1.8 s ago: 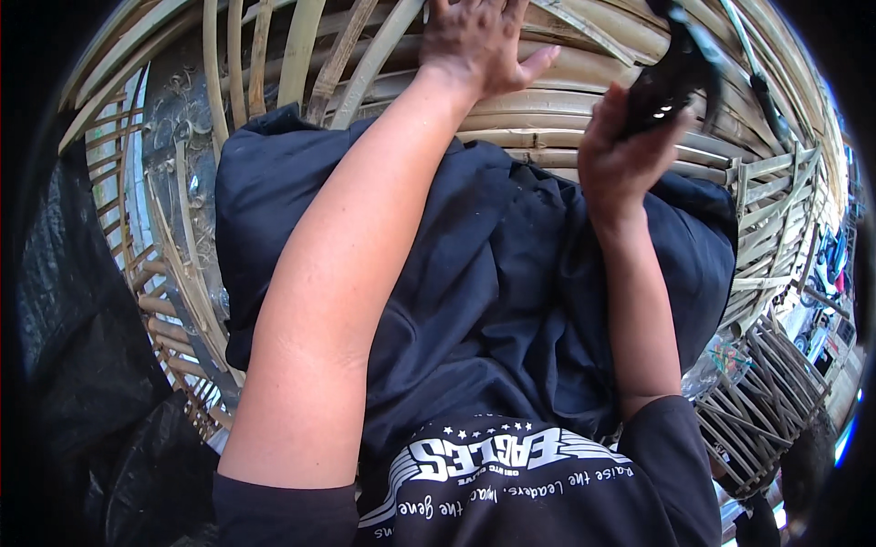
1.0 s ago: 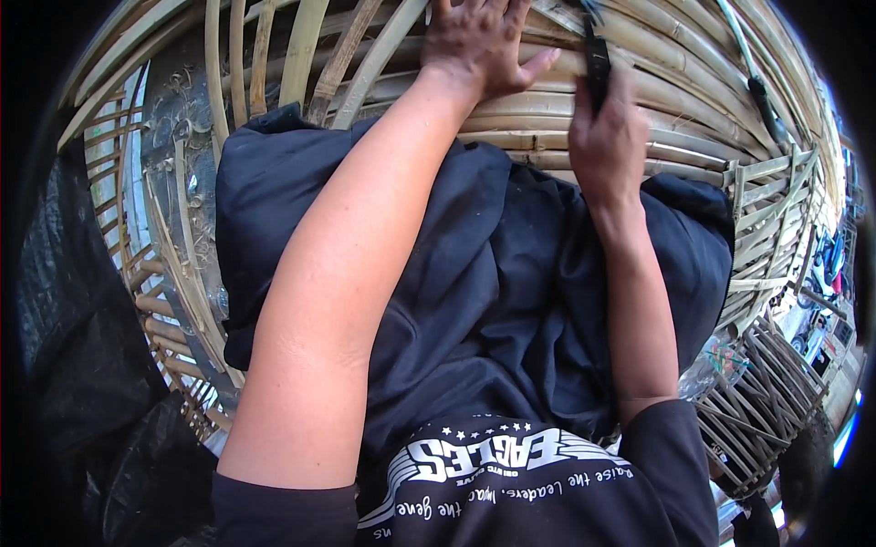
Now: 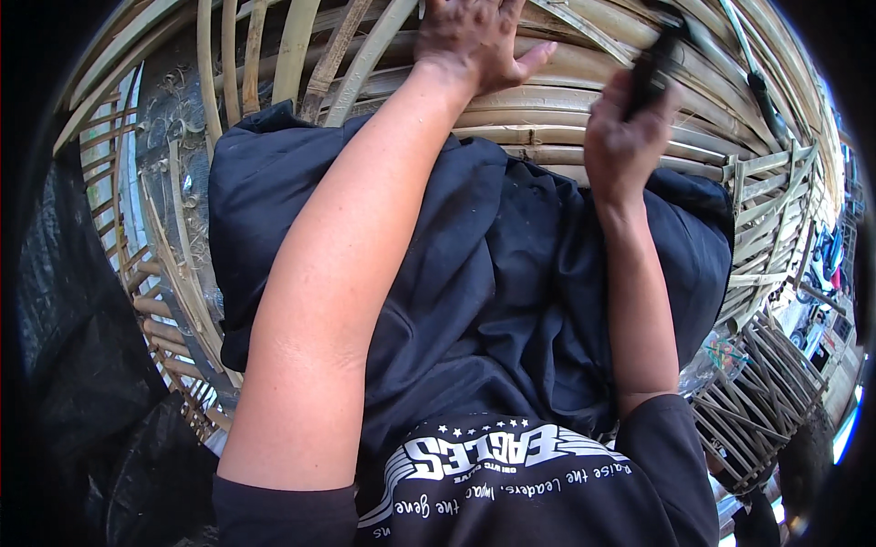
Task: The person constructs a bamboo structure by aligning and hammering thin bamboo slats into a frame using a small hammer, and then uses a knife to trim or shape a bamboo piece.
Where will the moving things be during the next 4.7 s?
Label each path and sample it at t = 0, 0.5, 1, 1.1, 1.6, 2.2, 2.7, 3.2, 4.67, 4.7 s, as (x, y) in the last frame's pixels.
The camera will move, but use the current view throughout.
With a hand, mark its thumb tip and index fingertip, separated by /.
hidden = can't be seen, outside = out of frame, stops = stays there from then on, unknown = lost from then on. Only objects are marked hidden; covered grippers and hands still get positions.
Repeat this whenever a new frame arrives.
small black claw hammer: (656, 66) (652, 53) (665, 61) (657, 78) (657, 74) (593, 52) (601, 57) (627, 65) (623, 62) (588, 54)
thin bamboo slat: (578, 25) (577, 26) (577, 27) (576, 26) (575, 25) (554, 18) (556, 24) (566, 30) (568, 27) (551, 20)
right hand: (611, 67)/(631, 72) (614, 64)/(630, 77) (615, 69)/(636, 70) (601, 74)/(621, 72) (600, 74)/(622, 76) (570, 74)/(596, 69) (576, 78)/(599, 71) (589, 82)/(620, 67) (580, 67)/(600, 73) (574, 67)/(596, 73)

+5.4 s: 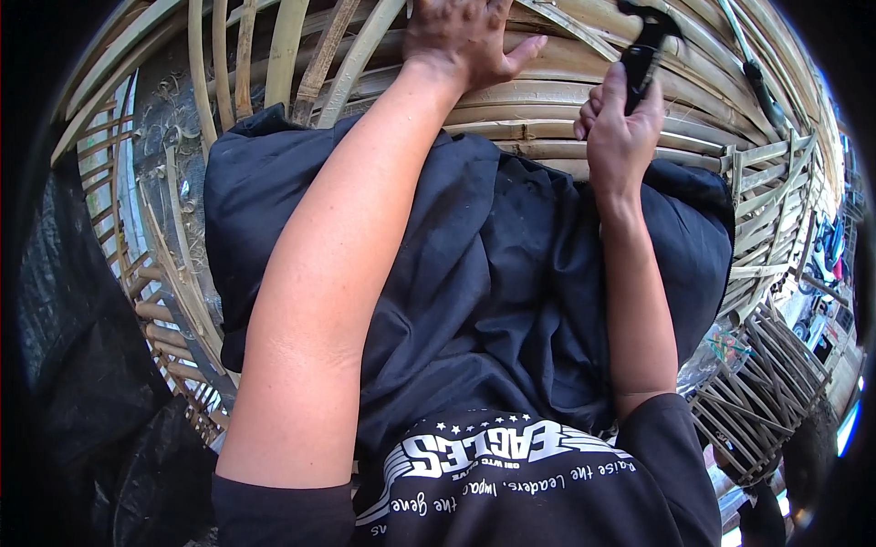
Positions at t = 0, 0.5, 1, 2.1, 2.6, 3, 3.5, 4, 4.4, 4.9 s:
small black claw hammer: (642, 57) (597, 58) (602, 44) (657, 56) (637, 60) (567, 48) (576, 50) (599, 66) (657, 57) (593, 45)
thin bamboo slat: (565, 22) (553, 18) (552, 16) (569, 23) (566, 24) (594, 47) (538, 14) (551, 24) (562, 25) (553, 21)
right hand: (613, 62)/(613, 77) (578, 64)/(572, 82) (580, 60)/(578, 75) (606, 65)/(635, 63) (595, 70)/(629, 64) (546, 78)/(573, 60) (553, 72)/(580, 61) (565, 81)/(603, 64) (591, 71)/(616, 67) (586, 58)/(565, 61)

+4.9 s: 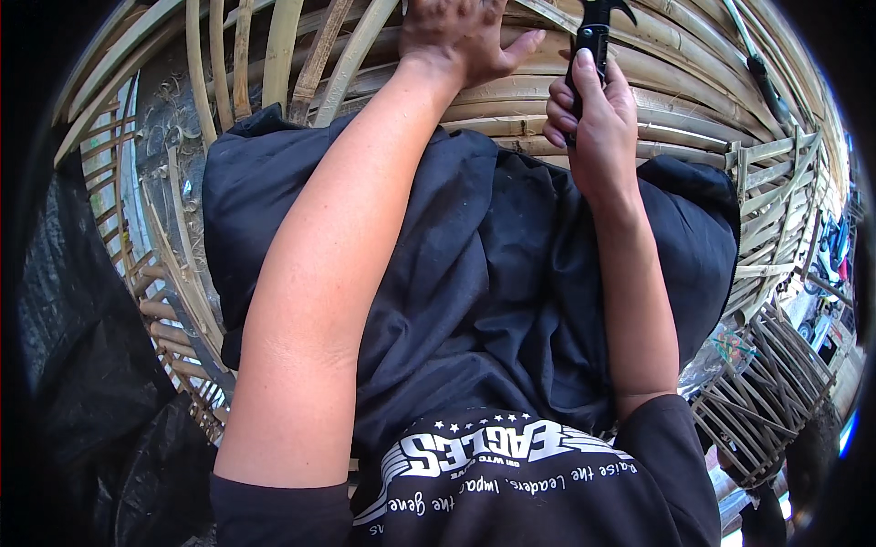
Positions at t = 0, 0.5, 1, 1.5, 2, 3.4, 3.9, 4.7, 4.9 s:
small black claw hammer: (593, 38) (626, 38) (594, 50) (611, 61) (631, 62) (589, 64) (649, 55) (577, 47) (612, 41)
right hand: (585, 52)/(564, 56) (604, 53)/(601, 67) (574, 67)/(597, 60) (580, 76)/(604, 76) (586, 70)/(615, 67) (559, 81)/(590, 63) (611, 61)/(609, 78) (573, 54)/(549, 74) (599, 56)/(585, 76)

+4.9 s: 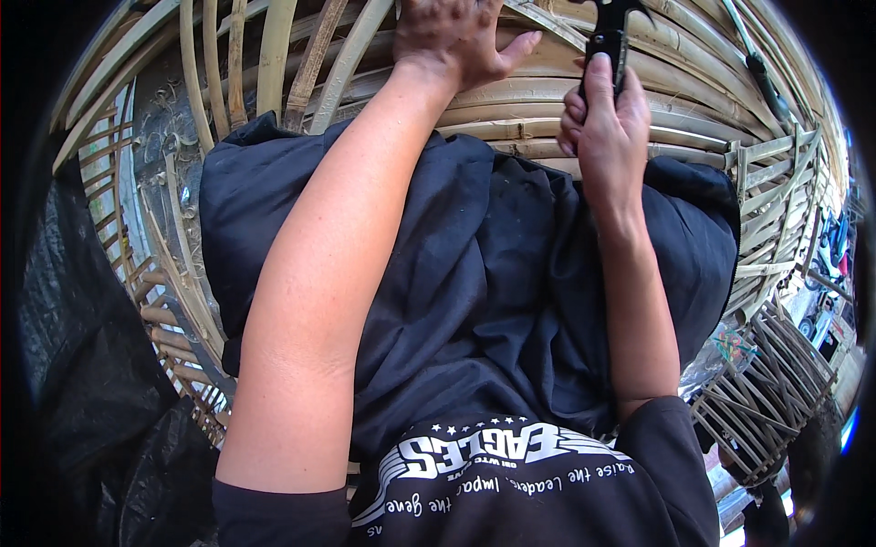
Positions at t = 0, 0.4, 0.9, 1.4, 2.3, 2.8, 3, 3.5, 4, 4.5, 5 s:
small black claw hammer: (609, 41) (625, 52) (640, 57) (668, 55) (693, 70) (723, 102) (771, 163) (724, 119) (698, 106) (703, 118) (680, 85)
thin bamboo slat: (550, 23) (553, 22) (554, 21) (553, 22) outside outside hidden hidden hidden hidden outside
left hand: (532, 33)/outside (531, 33)/outside (534, 33)/outside (531, 31)/outside outside outside unknown
right hand: (596, 56)/(582, 76) (584, 65)/(605, 64) (591, 66)/(616, 64) (599, 59)/(625, 63) (704, 47)/(684, 39) (787, 56)/(757, 53) unknown

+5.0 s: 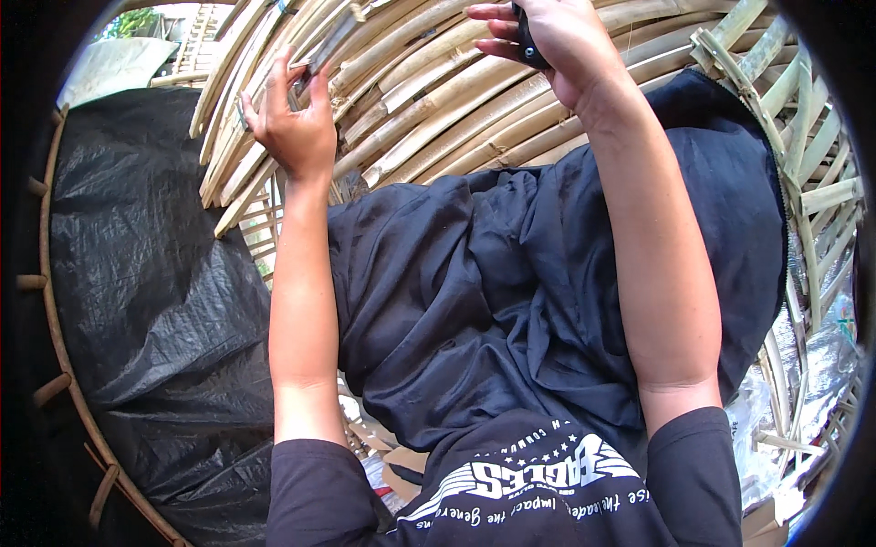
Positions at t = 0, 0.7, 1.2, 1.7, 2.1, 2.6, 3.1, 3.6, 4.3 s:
small black claw hammer: (530, 38) outside (603, 0) (490, 37) (481, 48) (477, 45) (466, 44) (466, 37) (489, 44)
thin bamboo slat: (328, 45) (414, 36) (458, 51) (453, 49) (450, 52) (455, 49) (457, 48) (465, 47) (469, 48)
left hand: (323, 71)/(290, 49) (385, 58)/(371, 48) (440, 69)/(421, 50) (477, 76)/(414, 34) (479, 75)/(423, 36) (488, 80)/(419, 34) stops
right hand: outside outside/(520, 12) outside/(578, 15) (488, 61)/(509, 62) (479, 72)/(497, 68) (467, 74)/(486, 65) (455, 72)/(477, 60) (452, 68)/(470, 45) (479, 78)/(494, 56)

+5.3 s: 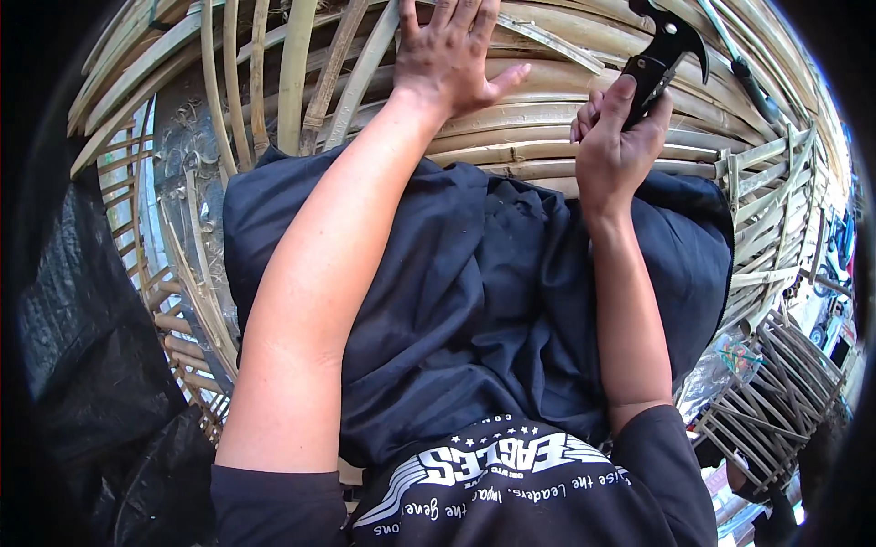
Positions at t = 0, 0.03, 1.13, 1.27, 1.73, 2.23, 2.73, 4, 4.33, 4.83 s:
small black claw hammer: (654, 66) (658, 71) (604, 69) (588, 59) (606, 64) (606, 69) (609, 47) (654, 56) (645, 58) (640, 50)
thin bamboo slat: (541, 36) (542, 37) (536, 41) (530, 38) (533, 36) (529, 38) (518, 33) hidden hidden hidden
left hand: (526, 67)/outside (526, 66)/outside (529, 67)/outside (528, 66)/outside (527, 63)/outside (523, 67)/outside (502, 41)/outside unknown
right hand: (609, 75)/(611, 84) (612, 75)/(611, 85) (563, 74)/(574, 81) (560, 74)/(578, 76) (563, 73)/(584, 76) (552, 77)/(581, 71) (594, 52)/(589, 74) (649, 50)/(630, 58) (628, 44)/(616, 62) (616, 49)/(604, 62)

